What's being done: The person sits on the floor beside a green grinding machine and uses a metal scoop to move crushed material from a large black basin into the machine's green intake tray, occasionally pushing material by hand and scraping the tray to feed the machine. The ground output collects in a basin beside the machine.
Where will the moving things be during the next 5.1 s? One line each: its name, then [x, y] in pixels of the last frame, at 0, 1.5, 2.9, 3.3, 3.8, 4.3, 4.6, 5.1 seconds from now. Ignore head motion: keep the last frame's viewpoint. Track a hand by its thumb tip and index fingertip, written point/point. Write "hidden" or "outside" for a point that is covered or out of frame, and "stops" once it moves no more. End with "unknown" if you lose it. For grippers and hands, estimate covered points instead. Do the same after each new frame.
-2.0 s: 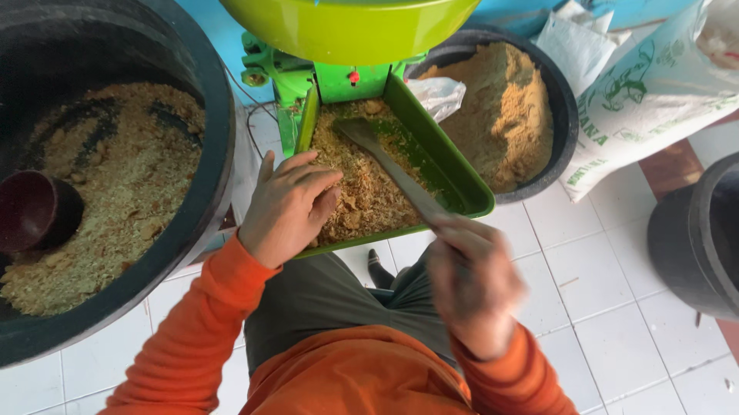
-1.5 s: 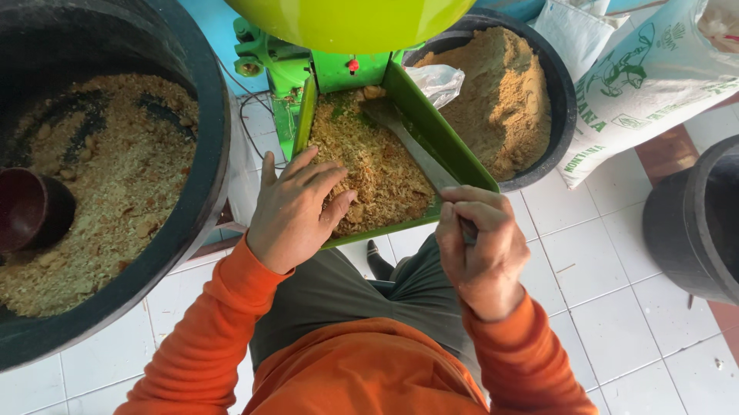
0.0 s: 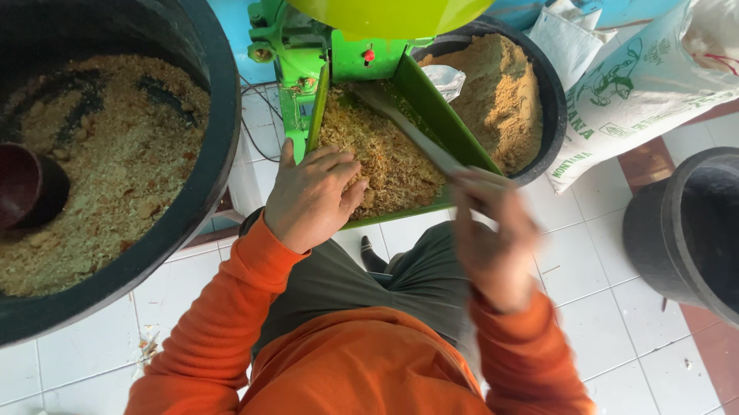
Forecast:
long wooden spatula: [423, 143] [470, 171] [488, 182] [415, 123] [522, 163] [445, 144] [454, 156] [403, 133]
left hand: [362, 184]/[356, 173] [352, 109]/[353, 107] [370, 193]/[370, 173] [373, 200]/[389, 190] [375, 153]/[378, 143] [365, 193]/[377, 183] [366, 184]/[368, 177] [356, 185]/[353, 179]
right hand: [457, 182]/[463, 174] [538, 216]/[558, 212] [547, 231]/[563, 229] [436, 164]/[445, 157] [653, 229]/[670, 228] [472, 186]/[484, 177] [491, 186]/[502, 183] [428, 177]/[436, 172]

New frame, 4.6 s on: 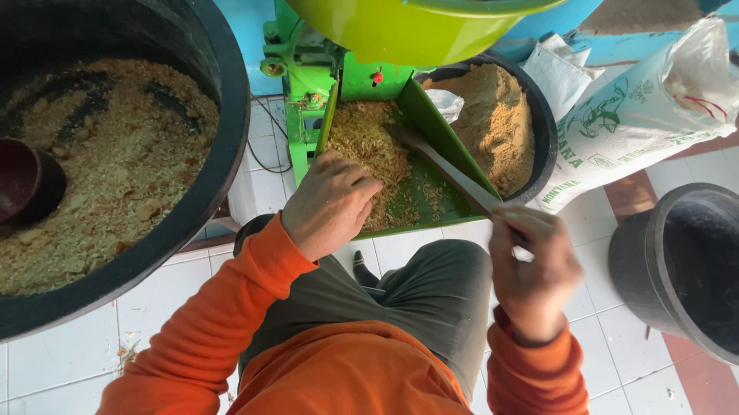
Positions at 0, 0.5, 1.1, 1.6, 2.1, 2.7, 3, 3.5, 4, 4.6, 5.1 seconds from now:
long wooden spatula: [456, 176] [408, 152] [472, 185] [439, 164] [429, 151] [471, 180] [512, 216] [455, 169] [533, 178] [536, 218] [473, 178]
left hand: [367, 199]/[370, 192] [358, 199]/[356, 193] [337, 181]/[341, 184] [350, 190]/[354, 171] [329, 153]/[339, 145] [335, 165]/[341, 161] [346, 186]/[361, 167] [368, 206]/[376, 192] [413, 231]/[447, 228] [372, 163]/[357, 157] [340, 172]/[355, 148]
right hand: [490, 207]/[501, 205] [430, 195]/[438, 190] [541, 238]/[560, 236] [463, 198]/[475, 194] [465, 198]/[476, 190] [512, 225]/[529, 223] [557, 253]/[581, 252] [492, 192]/[508, 190] [624, 232]/[646, 236] [677, 309]/[680, 308] [523, 223]/[551, 219]

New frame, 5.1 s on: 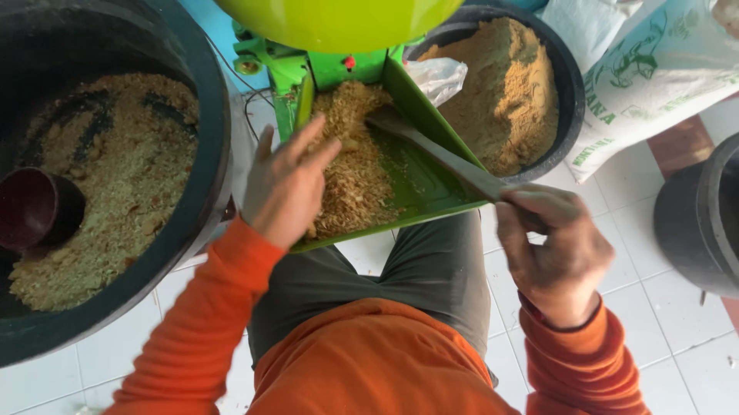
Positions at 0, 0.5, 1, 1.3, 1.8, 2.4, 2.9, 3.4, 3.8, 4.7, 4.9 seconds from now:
long wooden spatula: [455, 165] [434, 147] [439, 150] [445, 147] [466, 176] [408, 139] [532, 189] [441, 174] [398, 139] [392, 146] [449, 169]
left hand: [322, 170]/[335, 143] [306, 214]/[299, 224] [306, 212]/[303, 215] [312, 201]/[312, 196] [356, 87]/[350, 86] [325, 188]/[333, 162] [362, 181]/[373, 172] [329, 181]/[333, 162] [299, 197]/[301, 202] [311, 189]/[311, 194] [309, 185]/[313, 187]
right hand: [515, 210]/[543, 205] [477, 173]/[500, 170] [465, 168]/[480, 163] [480, 178]/[499, 173] [507, 216]/[529, 212] [418, 184]/[424, 176] [646, 252]/[675, 248] [468, 206]/[481, 200] [431, 178]/[439, 172] [423, 189]/[431, 183] [497, 203]/[518, 204]

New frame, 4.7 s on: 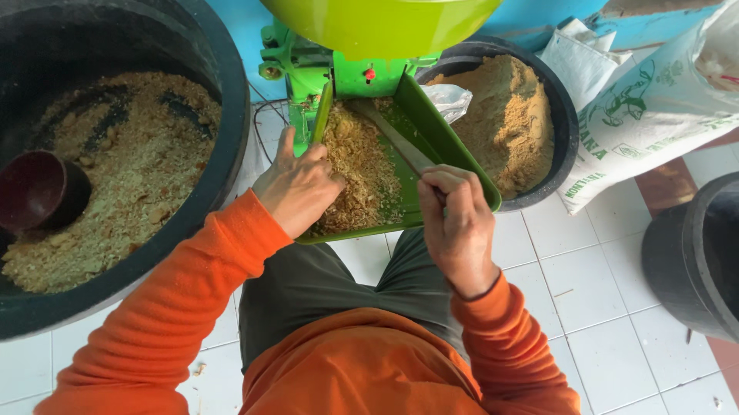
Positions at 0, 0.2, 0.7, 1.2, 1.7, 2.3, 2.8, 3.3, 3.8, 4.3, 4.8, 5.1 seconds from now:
long wooden spatula: [406, 150] [461, 172] [413, 146] [437, 156] [476, 157] [432, 172] [398, 151] [408, 161] [469, 185] [417, 145] [429, 160] [411, 149]
left hand: [321, 190]/[320, 195] [319, 186]/[323, 189] [334, 154]/[339, 148] [337, 153]/[348, 140] [365, 217]/[396, 222] [319, 219]/[312, 214] [326, 195]/[315, 204] [327, 176]/[327, 177] [346, 150]/[345, 155] [350, 156]/[341, 156] [350, 157]/[347, 157] [303, 189]/[300, 186]
right hand: [432, 193]/[441, 187] [503, 208]/[524, 208] [426, 189]/[434, 182] [467, 202]/[478, 196] [545, 203]/[566, 198] [475, 209]/[493, 204] [425, 200]/[435, 188] [426, 194]/[437, 186] [511, 225]/[531, 224] [434, 197]/[443, 191] [451, 194]/[461, 191] [439, 189]/[444, 183]

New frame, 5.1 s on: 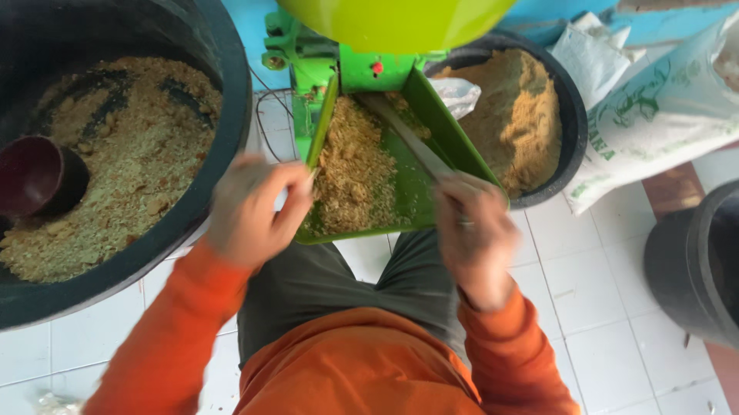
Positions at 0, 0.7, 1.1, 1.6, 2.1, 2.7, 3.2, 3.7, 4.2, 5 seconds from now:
long wooden spatula: [418, 148] [426, 142] [438, 154] [384, 164] [401, 163] [439, 157] [429, 188] [387, 162] [404, 146] [413, 161]
left hand: [305, 186]/[301, 182] [203, 314]/[203, 302] [271, 236]/[267, 216] [338, 196]/[332, 187] [342, 178]/[353, 138] [343, 167]/[356, 154] [339, 169]/[335, 167] [336, 168]/[328, 171] [337, 168]/[330, 167] [338, 194]/[337, 176]
right hand: [446, 190]/[452, 184] [458, 189]/[465, 183] [485, 188]/[508, 176] [424, 204]/[433, 201] [423, 201]/[434, 200] [474, 205]/[486, 202] [492, 234]/[509, 235] [409, 210]/[421, 204] [426, 184]/[432, 178] [446, 207]/[467, 182]

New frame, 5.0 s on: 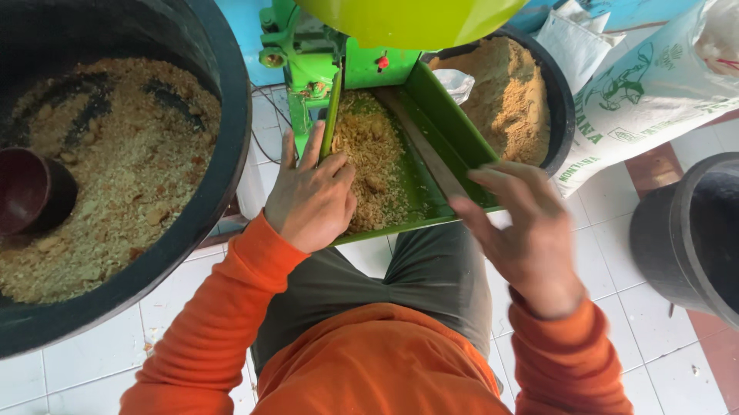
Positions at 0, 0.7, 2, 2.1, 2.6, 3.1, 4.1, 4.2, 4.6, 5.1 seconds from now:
long wooden spatula: [430, 158] [436, 137] [483, 185] [477, 181] [505, 165] [450, 173] [417, 158] [420, 169] [420, 163] [508, 243]
left hand: [348, 194]/[345, 176] [347, 197]/[337, 185] [345, 193]/[343, 175] [342, 186]/[341, 175] [350, 138]/[343, 143] [324, 196]/[322, 191] [315, 196]/[307, 202] [312, 196]/[306, 202] [322, 177]/[317, 188] [333, 142]/[337, 137]
right hand: [465, 203]/[487, 177] [437, 160]/[436, 148] [529, 247]/[528, 226] [503, 234]/[503, 205] [549, 225]/[554, 207] [463, 203]/[509, 203] [435, 213]/[454, 211] [431, 202]/[457, 205] [428, 195]/[447, 193] [585, 310]/[622, 309]

